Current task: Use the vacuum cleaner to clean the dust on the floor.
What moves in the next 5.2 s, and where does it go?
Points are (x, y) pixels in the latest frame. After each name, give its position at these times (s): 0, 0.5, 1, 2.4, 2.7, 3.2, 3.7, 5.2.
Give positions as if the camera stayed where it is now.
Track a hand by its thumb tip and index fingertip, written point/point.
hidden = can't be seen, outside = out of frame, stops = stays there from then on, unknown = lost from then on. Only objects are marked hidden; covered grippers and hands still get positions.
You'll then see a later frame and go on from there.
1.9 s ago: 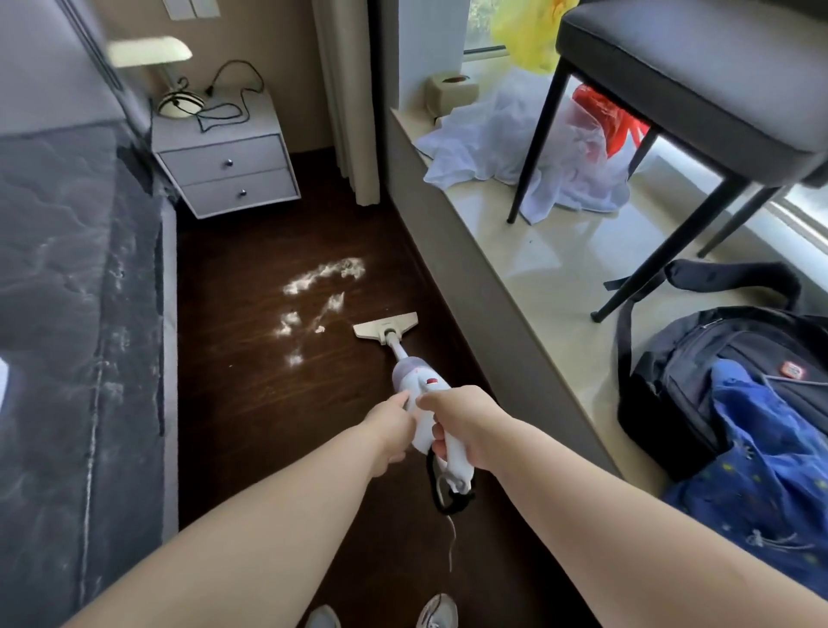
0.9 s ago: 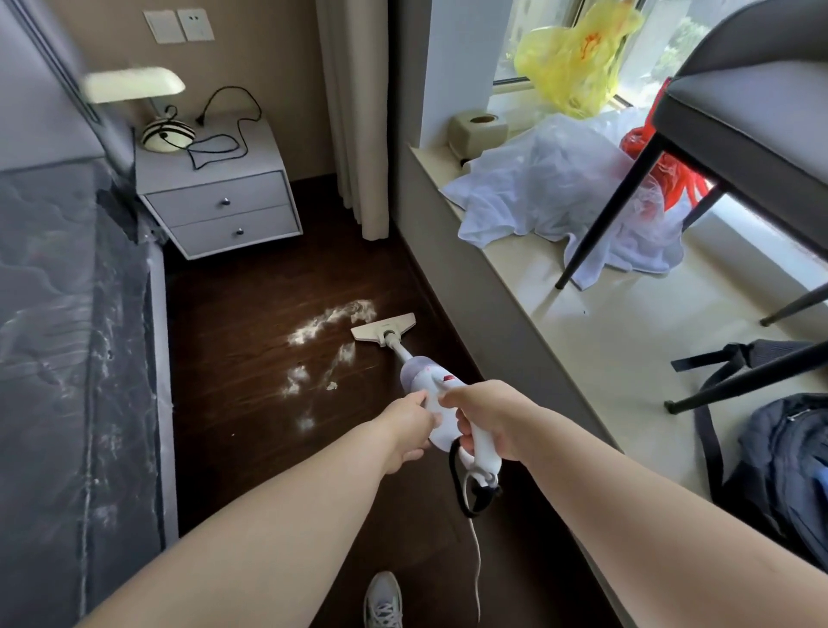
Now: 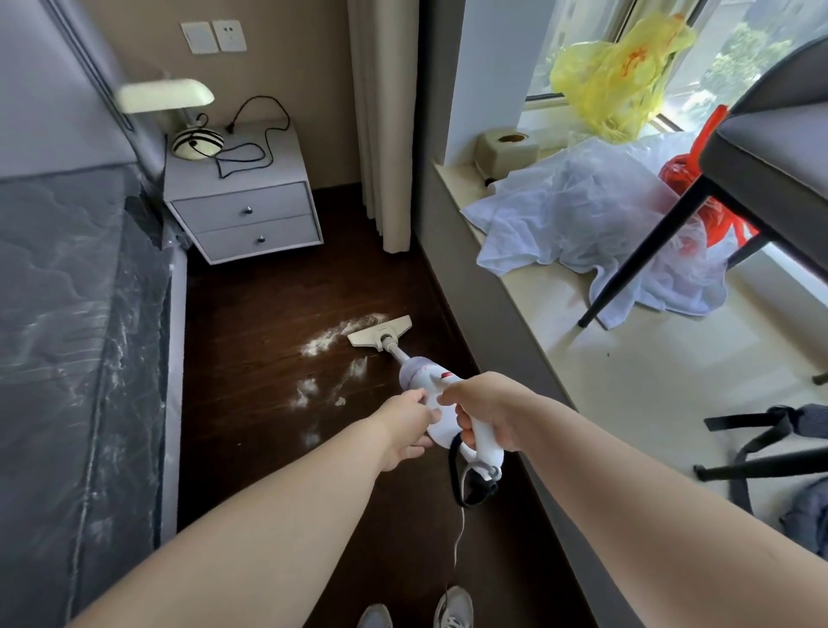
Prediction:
white stick vacuum cleaner: (426, 382) (430, 356) (406, 341) (391, 316) (409, 328) (446, 353) (400, 331) (343, 352)
left hand: (434, 417)/(424, 389) (437, 386)/(423, 365) (413, 372)/(403, 352) (397, 345)/(391, 326) (419, 354)/(413, 337) (458, 385)/(445, 363) (412, 363)/(401, 344) (358, 382)/(356, 358)
right hand: (441, 401)/(447, 409) (442, 370)/(445, 377) (415, 355)/(417, 363) (402, 325)/(404, 333) (430, 335)/(434, 340) (470, 364)/(477, 372) (416, 342)/(421, 348) (360, 366)/(364, 372)

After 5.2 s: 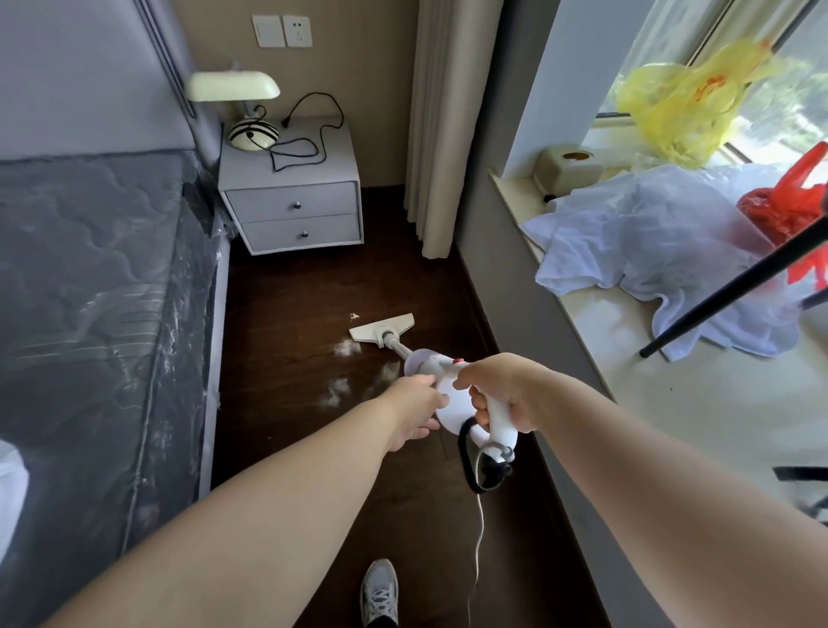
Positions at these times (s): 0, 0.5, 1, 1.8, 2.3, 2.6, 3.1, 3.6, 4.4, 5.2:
white stick vacuum cleaner: (433, 370) (491, 486) (437, 468) (330, 390) (320, 366) (318, 356) (316, 341) (315, 334) (347, 511) outside
left hand: (443, 403)/(435, 375) (505, 528)/(481, 479) (446, 503)/(431, 462) (334, 422)/(339, 393) (321, 396)/(324, 368) (318, 386)/(322, 361) (316, 374)/(320, 349) (316, 367)/(319, 343) (352, 546)/(360, 498) outside
right hand: (458, 389)/(464, 396) (528, 523)/(539, 531) (465, 499)/(473, 512) (339, 410)/(337, 419) (321, 381)/(321, 386) (319, 369)/(321, 375) (317, 354)/(320, 360) (316, 345)/(319, 353) (367, 541)/(373, 557) outside

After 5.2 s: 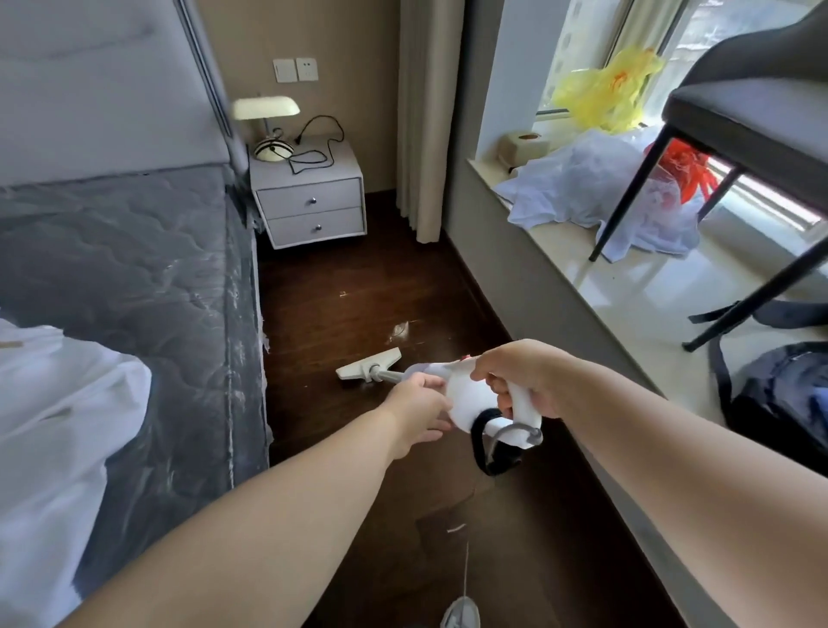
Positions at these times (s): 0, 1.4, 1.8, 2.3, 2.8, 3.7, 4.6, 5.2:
white stick vacuum cleaner: (440, 378) (385, 424) (407, 376) (414, 368) (389, 429) (406, 345) (364, 286) (384, 309)
left hand: (445, 408)/(446, 382) (393, 463)/(394, 434) (415, 412)/(408, 391) (417, 397)/(415, 380) (384, 457)/(398, 431) (399, 379)/(401, 353) (350, 315)/(367, 300) (378, 336)/(391, 324)
right hand: (479, 380)/(483, 381) (403, 441)/(409, 448) (424, 386)/(427, 390) (437, 373)/(443, 373) (409, 435)/(410, 442) (417, 344)/(416, 344) (368, 287)/(366, 288) (401, 315)/(397, 313)

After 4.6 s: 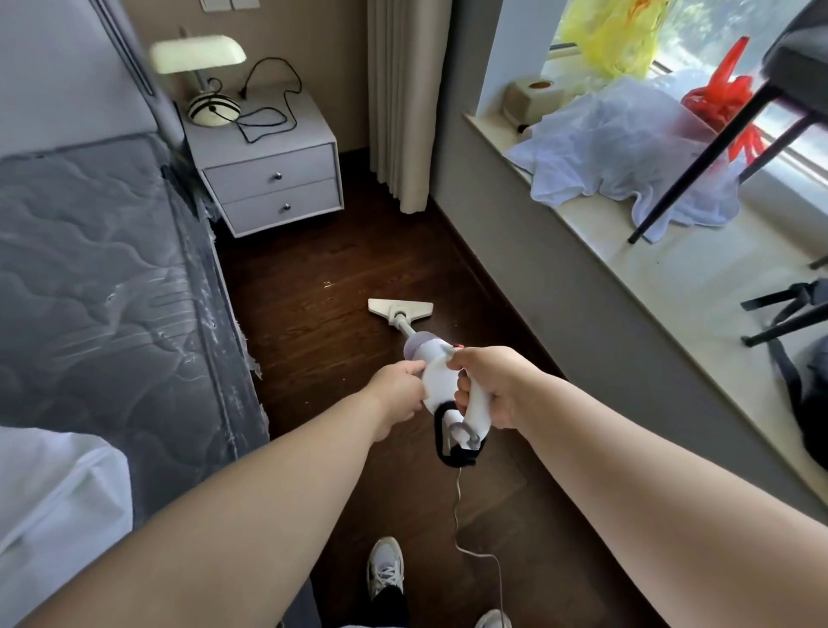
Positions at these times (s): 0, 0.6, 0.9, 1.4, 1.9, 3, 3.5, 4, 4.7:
white stick vacuum cleaner: (433, 355) (475, 395) (560, 509) (688, 603) (619, 450) (623, 509) (563, 549) (450, 495) (562, 617)
left hand: (419, 396)/(427, 362) (470, 431)/(473, 400) (553, 547)/(549, 501) outside/(665, 584) (616, 497)/(605, 461) (628, 550)/(609, 512) (579, 580)/(546, 536) (465, 532)/(436, 487) (563, 624)/(541, 568)
right hand: (449, 366)/(448, 369) (514, 414)/(507, 411) (613, 536)/(601, 531) outside (666, 484)/(679, 497) (699, 555)/(721, 565) (645, 588)/(680, 606) (514, 528)/(520, 534) outside

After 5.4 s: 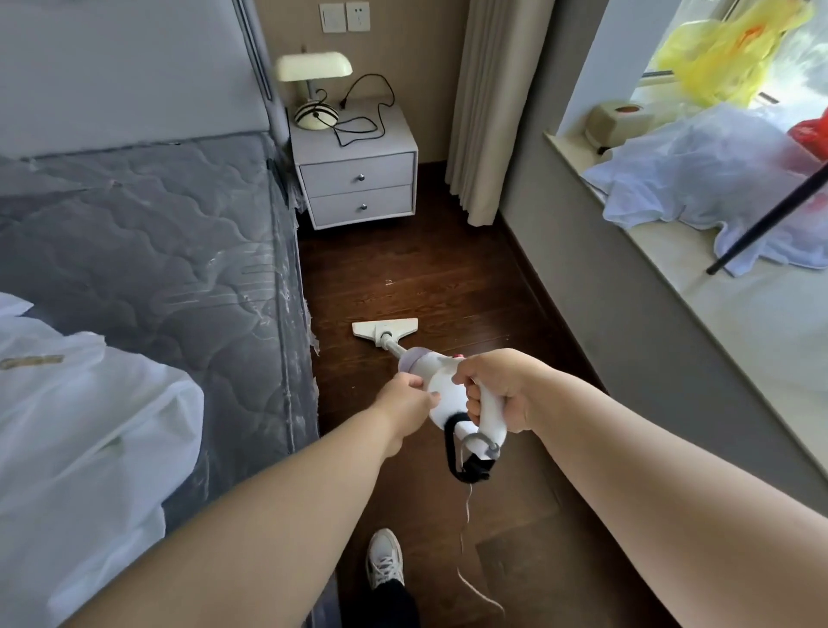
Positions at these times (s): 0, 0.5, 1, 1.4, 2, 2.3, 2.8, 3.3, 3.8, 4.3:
white stick vacuum cleaner: (431, 369) (395, 291) (396, 265) (409, 254) (414, 225) (399, 213) (409, 243) (495, 389) (587, 440) (557, 347)
left hand: (437, 393)/(425, 378) (394, 316)/(391, 307) (394, 291)/(391, 285) (406, 281)/(402, 275) (411, 255)/(411, 251) (403, 240)/(403, 238) (418, 267)/(416, 269) (503, 425)/(493, 394) (577, 471)/(575, 447) (544, 380)/(547, 361)
right hand: (460, 384)/(465, 384) (407, 300)/(408, 297) (405, 272)/(403, 273) (419, 260)/(418, 262) (426, 231)/(426, 233) (417, 218)/(417, 218) (436, 246)/(438, 244) (547, 408)/(559, 416) (640, 468)/(623, 456) (584, 364)/(574, 357)

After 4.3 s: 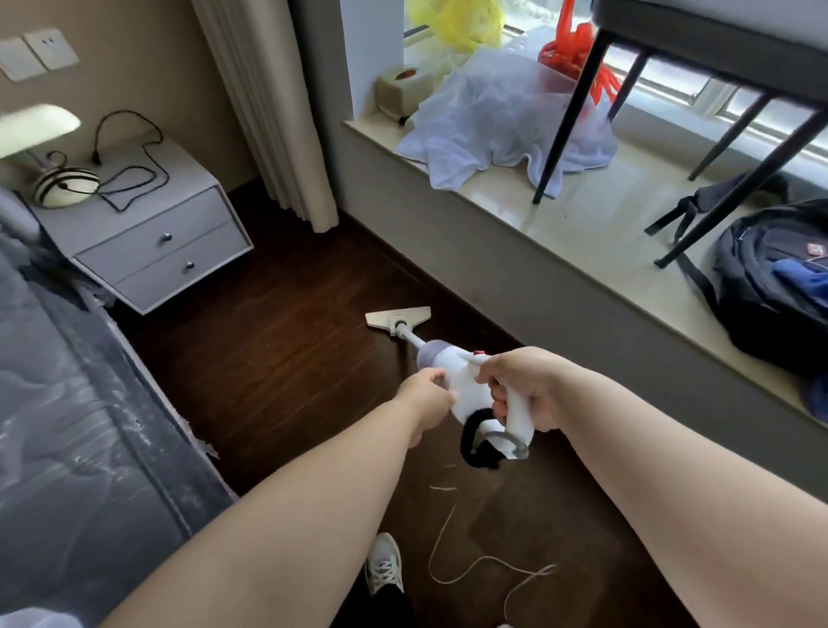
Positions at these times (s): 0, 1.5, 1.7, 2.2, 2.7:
white stick vacuum cleaner: (449, 363) (469, 380) (423, 345) (419, 371) (551, 530)
left hand: (453, 397)/(447, 372) (484, 414)/(464, 393) (436, 377)/(421, 364) (451, 386)/(427, 386) (590, 525)/(531, 508)
right hand: (480, 378)/(468, 372) (508, 401)/(519, 408) (454, 364)/(466, 371) (477, 378)/(486, 376) (645, 518)/(672, 518)

